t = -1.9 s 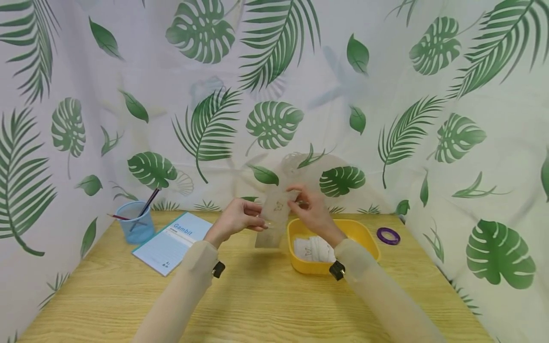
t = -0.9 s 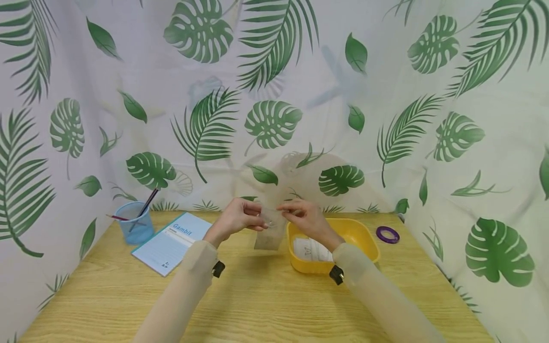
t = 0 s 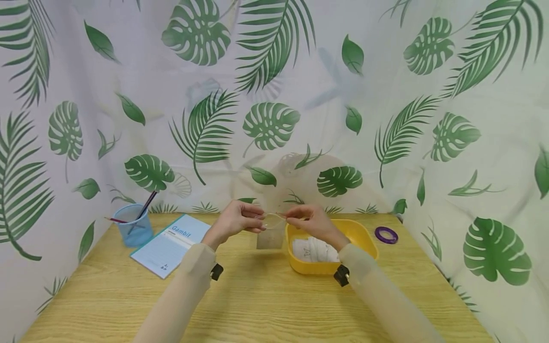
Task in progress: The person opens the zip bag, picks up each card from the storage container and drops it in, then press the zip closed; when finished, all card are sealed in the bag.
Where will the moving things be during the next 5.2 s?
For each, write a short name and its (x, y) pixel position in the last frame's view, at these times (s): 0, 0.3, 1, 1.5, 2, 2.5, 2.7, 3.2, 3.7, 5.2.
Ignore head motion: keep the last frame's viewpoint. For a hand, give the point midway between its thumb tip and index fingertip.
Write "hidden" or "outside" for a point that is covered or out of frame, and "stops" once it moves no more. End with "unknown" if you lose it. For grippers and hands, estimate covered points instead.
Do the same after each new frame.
white printed card: hidden (339, 252) (339, 252) (339, 252) (337, 249) (333, 245) (329, 241) (320, 230) (309, 212) (276, 204)
right hand: (293, 214) (305, 218) (333, 236) (333, 241) (331, 238) (329, 226) (328, 220) (320, 209) (317, 195) (293, 192)

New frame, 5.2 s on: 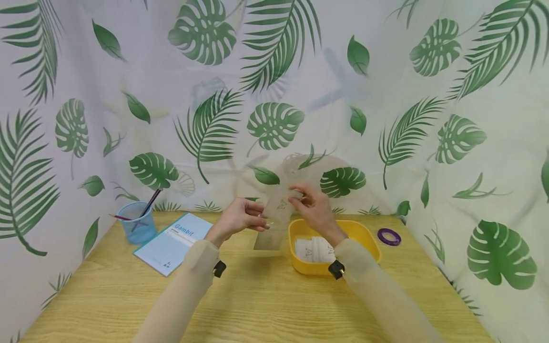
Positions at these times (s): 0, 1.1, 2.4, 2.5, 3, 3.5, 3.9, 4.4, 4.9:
white printed card: (280, 204) (274, 220) (272, 236) hidden hidden hidden hidden hidden hidden
right hand: (296, 192) (286, 207) (304, 216) (308, 218) (328, 230) (335, 238) stops

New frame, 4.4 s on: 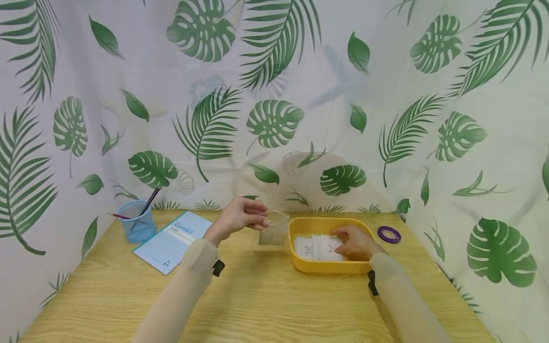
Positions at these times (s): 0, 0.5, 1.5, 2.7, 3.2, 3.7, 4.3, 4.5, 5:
white printed card: (331, 249) (331, 247) (315, 216) (290, 194) (284, 198) (279, 205) (272, 220) (271, 224) (271, 235)
right hand: (336, 238) (336, 236) (326, 204) (307, 186) (300, 189) (295, 194) (290, 205) (289, 209) (292, 210)

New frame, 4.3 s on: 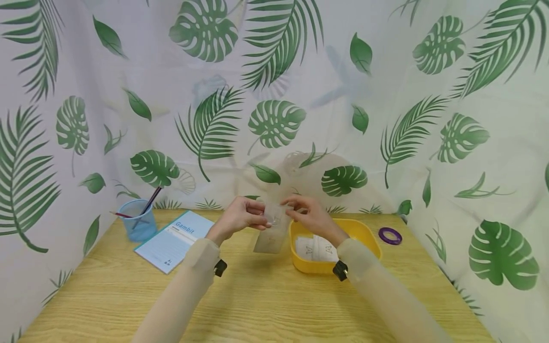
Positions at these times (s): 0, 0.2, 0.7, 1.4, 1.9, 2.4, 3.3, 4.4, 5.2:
white printed card: (274, 220) (273, 224) (272, 235) hidden hidden hidden hidden hidden hidden
white printed card: (327, 250) (327, 250) (327, 250) (327, 250) (327, 250) (327, 250) (329, 247) (311, 210) (291, 198)
right hand: (291, 205) (290, 209) (294, 210) (315, 219) (329, 229) (335, 236) (334, 235) (324, 198) (309, 188)

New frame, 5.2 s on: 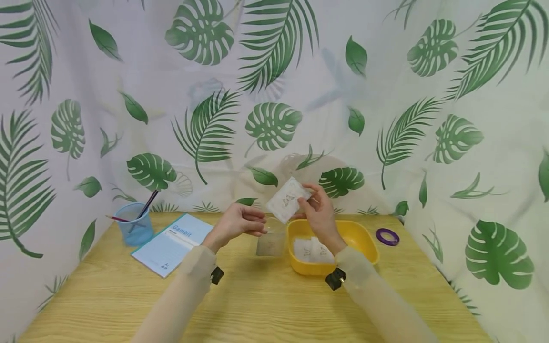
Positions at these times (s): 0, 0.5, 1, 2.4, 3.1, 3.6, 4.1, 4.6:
white printed card: (288, 200) (281, 204) (275, 214) (270, 238) hidden hidden hidden hidden
right hand: (307, 189) (301, 194) (292, 201) (291, 213) (312, 221) (325, 234) (333, 238) (332, 240)

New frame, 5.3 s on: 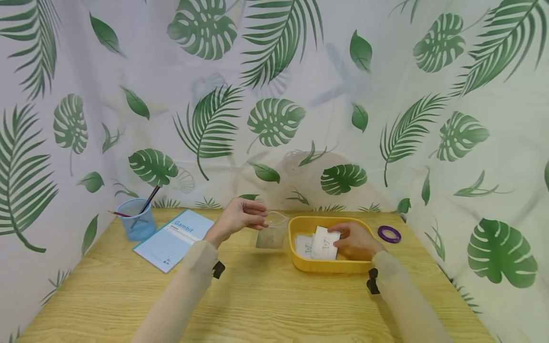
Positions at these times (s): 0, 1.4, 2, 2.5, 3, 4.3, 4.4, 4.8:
white printed card: (325, 244) (308, 207) (299, 197) (284, 194) (276, 204) (273, 233) hidden hidden
right hand: (334, 232) (323, 195) (316, 188) (302, 186) (292, 192) (294, 209) (294, 209) (303, 210)

